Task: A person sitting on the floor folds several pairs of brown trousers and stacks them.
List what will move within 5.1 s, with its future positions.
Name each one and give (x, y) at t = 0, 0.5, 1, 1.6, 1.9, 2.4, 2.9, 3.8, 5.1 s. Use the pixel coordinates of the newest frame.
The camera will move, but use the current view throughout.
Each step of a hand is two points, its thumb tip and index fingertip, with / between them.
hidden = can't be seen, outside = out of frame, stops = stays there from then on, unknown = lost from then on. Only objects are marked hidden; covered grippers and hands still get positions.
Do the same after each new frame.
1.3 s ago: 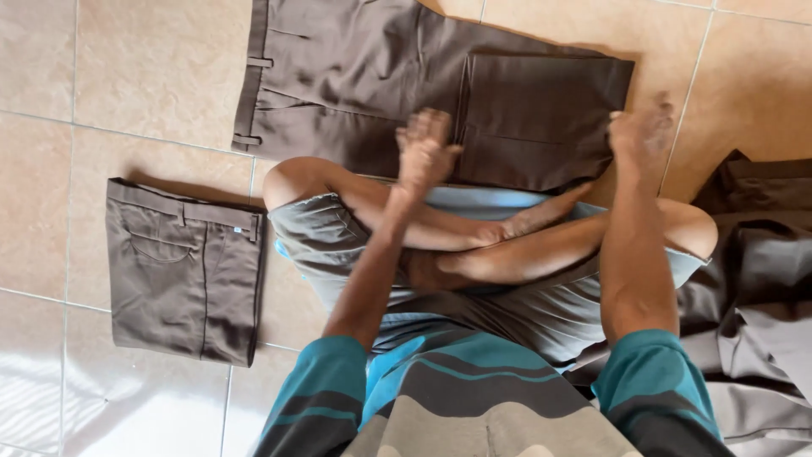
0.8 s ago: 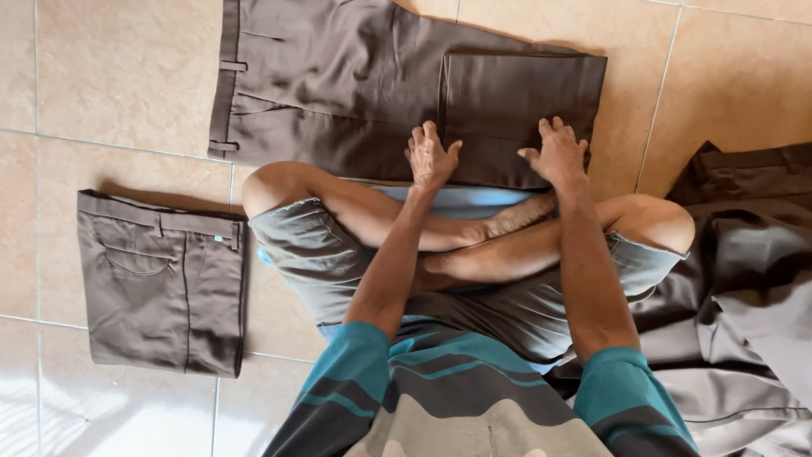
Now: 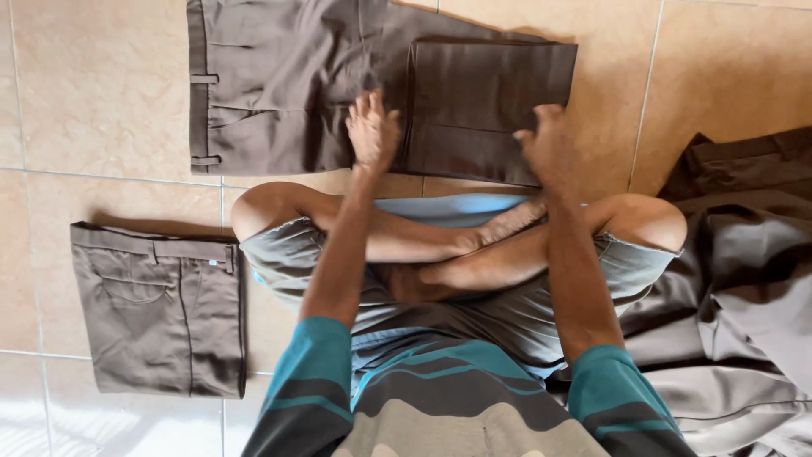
brown trousers: (378, 91) (371, 89) (377, 96) (382, 93) (385, 92) (380, 95) (370, 99) (434, 108) (418, 93)
left hand: (401, 119)/(378, 92) (402, 117)/(393, 113) (416, 126)/(397, 109) (417, 122)/(390, 110) (415, 119)/(409, 125) (403, 114)/(402, 123) (386, 115)/(385, 121) (467, 140)/(464, 129) (345, 118)/(330, 124)
right hand: (519, 134)/(538, 110) (535, 135)/(558, 130) (518, 140)/(537, 100) (557, 125)/(579, 120) (560, 128)/(578, 123) (549, 127)/(573, 127) (542, 128)/(564, 131) (634, 56)/(649, 67) (513, 120)/(518, 125)

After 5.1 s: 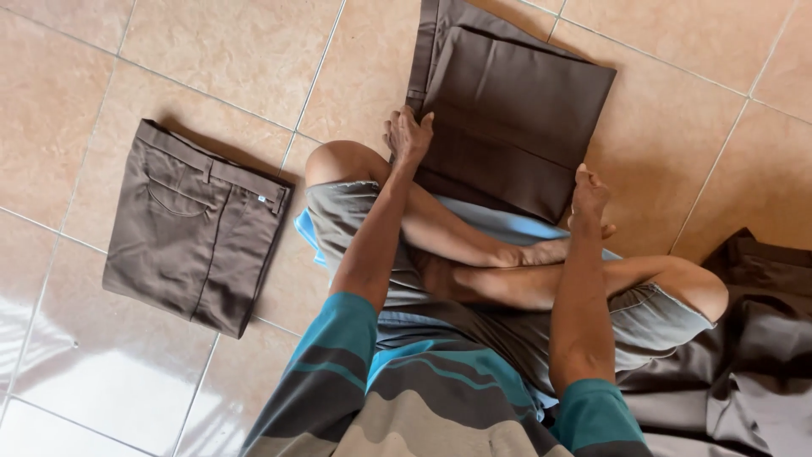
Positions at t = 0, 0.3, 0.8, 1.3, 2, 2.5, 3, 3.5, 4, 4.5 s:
brown trousers: (505, 112) (501, 122) (503, 117) (501, 117) (518, 110) (532, 104) (528, 106) (552, 105) (528, 110) (562, 114)
left hand: (432, 112)/(415, 113) (423, 123)/(413, 123) (427, 119)/(399, 123) (434, 118)/(411, 111) unknown
right hand: (582, 164)/(583, 170) (569, 164)/(580, 171) (551, 154)/(581, 131) (530, 160)/(559, 137) unknown

